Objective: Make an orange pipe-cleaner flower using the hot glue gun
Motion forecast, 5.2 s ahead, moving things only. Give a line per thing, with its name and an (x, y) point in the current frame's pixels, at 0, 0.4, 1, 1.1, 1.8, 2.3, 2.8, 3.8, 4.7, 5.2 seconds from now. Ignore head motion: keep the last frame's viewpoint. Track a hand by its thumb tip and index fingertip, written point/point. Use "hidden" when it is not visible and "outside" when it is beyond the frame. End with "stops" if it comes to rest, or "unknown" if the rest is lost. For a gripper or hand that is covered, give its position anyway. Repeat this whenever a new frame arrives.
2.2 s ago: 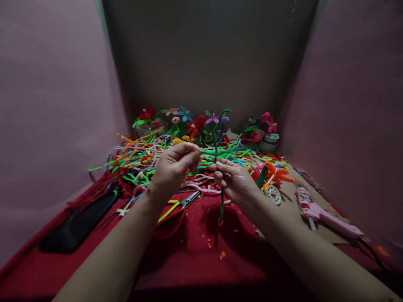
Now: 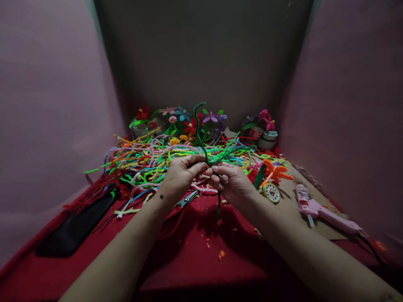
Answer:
dark green pipe-cleaner bunch: (209, 166) (211, 165) (211, 165) (211, 165) (214, 165) (232, 159) (209, 165) (207, 169) (200, 176) (209, 168)
left hand: (209, 166)/(210, 166) (206, 167)/(213, 163) (207, 170)/(212, 167) (207, 170)/(213, 168) (209, 174)/(210, 171) (182, 151)/(182, 144) (204, 159)/(203, 165) (214, 169)/(211, 175) (148, 134)/(151, 137) (212, 166)/(207, 173)
right hand: (213, 169)/(217, 170) (214, 167)/(215, 170) (212, 164)/(215, 168) (212, 164)/(216, 169) (210, 169)/(214, 174) (224, 156)/(229, 160) (212, 164)/(215, 169) (205, 178)/(204, 185) (204, 178)/(202, 185) (209, 172)/(211, 177)

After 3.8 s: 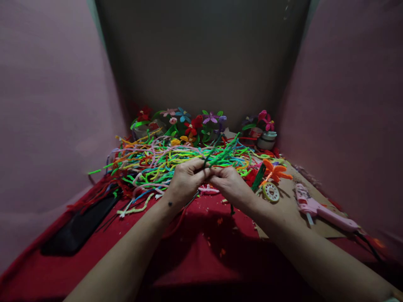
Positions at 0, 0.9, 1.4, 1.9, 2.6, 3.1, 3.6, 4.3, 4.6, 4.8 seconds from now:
dark green pipe-cleaner bunch: (207, 169) (201, 175) (210, 167) (192, 170) (185, 163) (208, 169) (209, 168) (211, 172) (212, 173) (213, 176)
left hand: (214, 169)/(212, 175) (150, 135)/(153, 138) (213, 165)/(207, 172) (186, 153)/(186, 158) (181, 152)/(180, 153) (210, 168)/(208, 171) (211, 167)/(208, 172) (213, 174)/(216, 174) (213, 178)/(211, 177) (210, 179)/(206, 183)
right hand: (206, 178)/(205, 184) (205, 178)/(203, 185) (209, 172)/(212, 177) (200, 189)/(193, 190) (201, 189)/(188, 193) (209, 174)/(207, 176) (212, 172)/(214, 175) (214, 176)/(218, 179) (215, 178)/(216, 180) (212, 178)/(216, 183)

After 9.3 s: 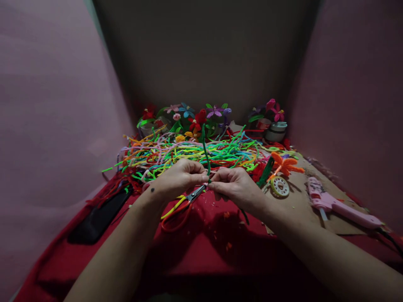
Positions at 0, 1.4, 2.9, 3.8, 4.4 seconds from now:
dark green pipe-cleaner bunch: (209, 178) (215, 175) (208, 177) (207, 176) (204, 171)
left hand: (210, 178)/(201, 184) (213, 168)/(209, 172) (197, 155)/(193, 165) (211, 168)/(203, 181) (205, 163)/(201, 169)
right hand: (210, 183)/(216, 194) (212, 173)/(213, 181) (208, 184)/(208, 190) (208, 183)/(208, 188) (211, 177)/(209, 185)

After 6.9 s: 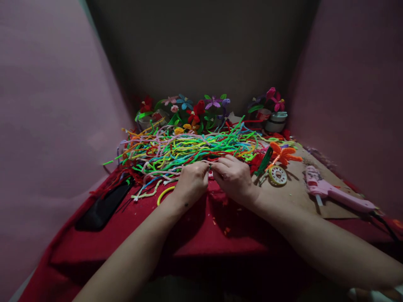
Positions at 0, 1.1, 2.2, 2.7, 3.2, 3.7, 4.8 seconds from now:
dark green pipe-cleaner bunch: (210, 167) (214, 159) (198, 159) (202, 160) (224, 152) (252, 147) (255, 147)
left hand: (207, 170)/(212, 174) (211, 170)/(210, 175) (210, 164)/(210, 164) (214, 162)/(213, 162) (180, 142)/(182, 141) (193, 151)/(194, 151) (205, 165)/(205, 165)
right hand: (213, 169)/(213, 176) (218, 164)/(216, 171) (210, 169)/(210, 176) (212, 171)/(216, 181) (234, 162)/(234, 172) (261, 147)/(264, 145) (211, 146)/(207, 144)

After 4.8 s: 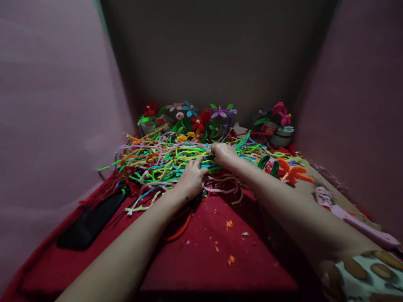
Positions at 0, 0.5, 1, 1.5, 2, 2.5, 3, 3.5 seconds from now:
single dark green pipe cleaner: hidden (210, 155) (213, 155) (224, 74) (210, 150) (189, 161) (180, 166) (181, 165)
left hand: (208, 178)/(208, 177) (208, 174)/(207, 172) (205, 169)/(204, 163) (205, 166)/(205, 157) (210, 158)/(211, 154) (187, 148)/(188, 150) (190, 159)/(185, 165) (187, 160)/(188, 157)
right hand: (215, 157)/(211, 155) (218, 154)/(214, 153) (224, 151)/(219, 151) (247, 104)/(247, 106) (214, 153)/(216, 153) (201, 181)/(206, 188) (212, 159)/(206, 160) (211, 155)/(204, 154)

